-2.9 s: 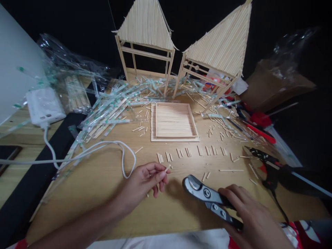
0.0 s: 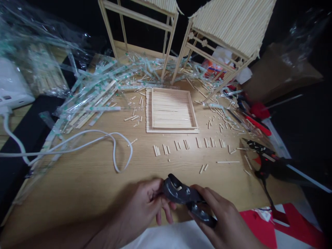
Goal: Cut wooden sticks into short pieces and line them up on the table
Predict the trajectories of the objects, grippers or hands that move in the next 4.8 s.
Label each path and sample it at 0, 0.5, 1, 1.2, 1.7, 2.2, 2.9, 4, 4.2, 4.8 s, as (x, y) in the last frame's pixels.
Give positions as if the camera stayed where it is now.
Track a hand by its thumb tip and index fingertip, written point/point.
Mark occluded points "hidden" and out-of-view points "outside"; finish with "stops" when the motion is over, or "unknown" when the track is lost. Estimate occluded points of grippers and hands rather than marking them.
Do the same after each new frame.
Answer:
dark gray cutting pliers: (190, 198) (191, 197) (190, 199) (192, 198) (197, 205) (196, 203) (189, 202) (188, 200) stops
short wooden stick: (178, 189) (178, 189) (178, 188) (179, 191) (181, 206) (181, 203) hidden hidden hidden hidden
left hand: (175, 196)/(172, 202) (176, 196)/(172, 202) (176, 194)/(172, 200) (167, 199)/(170, 207) (167, 204)/(176, 209) (163, 204)/(167, 219) (179, 196)/(174, 203) (179, 193)/(174, 199) stops
right hand: (200, 217)/(191, 190) (193, 217)/(191, 188) (202, 221)/(190, 194) (202, 211)/(192, 190) (206, 202)/(197, 186) (206, 203)/(196, 188) (195, 215)/(196, 217) (190, 214)/(191, 214) stops

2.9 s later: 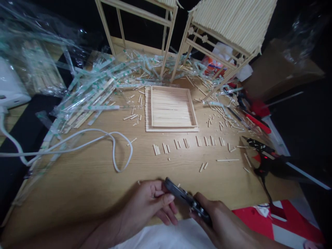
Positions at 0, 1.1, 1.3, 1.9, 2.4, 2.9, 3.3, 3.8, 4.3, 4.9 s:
dark gray cutting pliers: (189, 200) (188, 198) (188, 198) (186, 198) (186, 198) (186, 199) (189, 192) (216, 155) (167, 124) (165, 130)
left hand: (179, 195)/(174, 202) (179, 192)/(174, 198) (178, 192)/(174, 198) (178, 194)/(173, 199) (180, 194)/(173, 200) (179, 193)/(174, 199) (180, 193)/(174, 195) (169, 179)/(168, 177) (140, 152)/(145, 149) (155, 157)/(150, 142)
right hand: (195, 213)/(196, 214) (190, 212)/(191, 212) (190, 213)/(191, 212) (190, 214)/(190, 212) (191, 217)/(189, 210) (191, 212)/(190, 211) (197, 206)/(195, 207) (215, 168)/(215, 159) (176, 137)/(177, 131) (167, 148)/(167, 142)

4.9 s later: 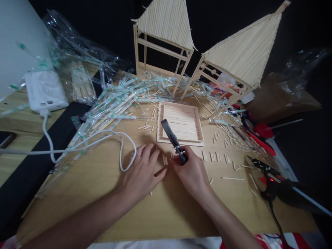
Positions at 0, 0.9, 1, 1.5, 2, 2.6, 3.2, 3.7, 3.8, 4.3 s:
dark gray cutting pliers: (175, 142) (175, 143) (176, 143) (169, 147) (169, 147) (168, 147) (231, 129) (243, 137) (241, 154) (201, 212)
left hand: (164, 167)/(161, 151) (165, 166)/(166, 156) (165, 165)/(166, 156) (165, 166)/(165, 155) (165, 166)/(166, 155) (165, 165)/(166, 155) (152, 145)/(154, 137) (147, 134)/(146, 130) (147, 132)/(146, 129) (144, 127)/(144, 128)
right hand: (176, 159)/(176, 153) (175, 159)/(176, 155) (175, 159)/(176, 154) (175, 165)/(172, 156) (175, 164)/(172, 155) (174, 163)/(172, 155) (218, 144)/(224, 140) (230, 153)/(232, 149) (230, 168)/(229, 161) (203, 228)/(203, 195)

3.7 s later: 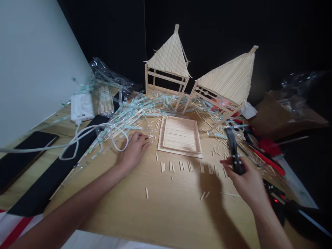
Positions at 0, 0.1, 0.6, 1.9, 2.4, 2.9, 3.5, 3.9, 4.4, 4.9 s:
dark gray cutting pliers: (234, 150) (231, 165) (193, 222) stops
left hand: (149, 142)/(149, 139) (150, 141)/(149, 139) (147, 136)/(147, 137) (158, 164)/(155, 155) (163, 173)/(160, 161) stops
right hand: (224, 165)/(227, 162) (223, 180)/(224, 173) (196, 242)/(197, 206) (160, 144)/(158, 141) (167, 169)/(164, 163) (165, 169)/(164, 164) stops

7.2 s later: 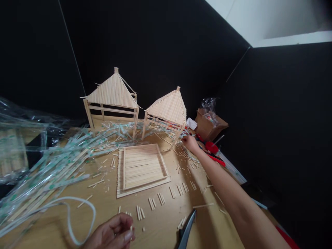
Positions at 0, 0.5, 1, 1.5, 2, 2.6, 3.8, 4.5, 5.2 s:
dark gray cutting pliers: (185, 237) (185, 237) (185, 237) (185, 237) (185, 237) (185, 237) (185, 237) (185, 237) outside
short wooden stick: hidden hidden (133, 231) (138, 237) hidden hidden hidden hidden hidden
long wooden stick: hidden hidden hidden (160, 227) (144, 238) (143, 239) (139, 220) (153, 246) outside
right hand: (181, 141)/(182, 139) (179, 140)/(181, 138) (186, 141)/(187, 139) (167, 205)/(167, 209) (152, 217)/(150, 220) (150, 218)/(148, 221) outside/(141, 248) outside/(180, 226) outside/(187, 230)

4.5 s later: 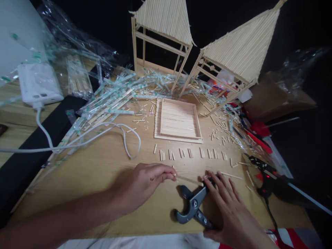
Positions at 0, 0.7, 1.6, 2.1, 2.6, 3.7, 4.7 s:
dark gray cutting pliers: (197, 205) (212, 202) (199, 200) (198, 202) (199, 223) (195, 232) (187, 143)
long wooden stick: (187, 179) (198, 215) (198, 219) (196, 220) (194, 205) hidden hidden
left hand: (170, 175)/(176, 176) (171, 193)/(183, 198) (172, 193)/(175, 205) (167, 197)/(173, 213) (186, 230)/(186, 237) (187, 228)/(184, 239) (176, 174)/(176, 180)
right hand: (207, 229)/(206, 178) (220, 198)/(219, 184) (206, 189)/(203, 177) (206, 194)/(203, 182) (210, 242)/(201, 225) outside (203, 147)/(196, 141)

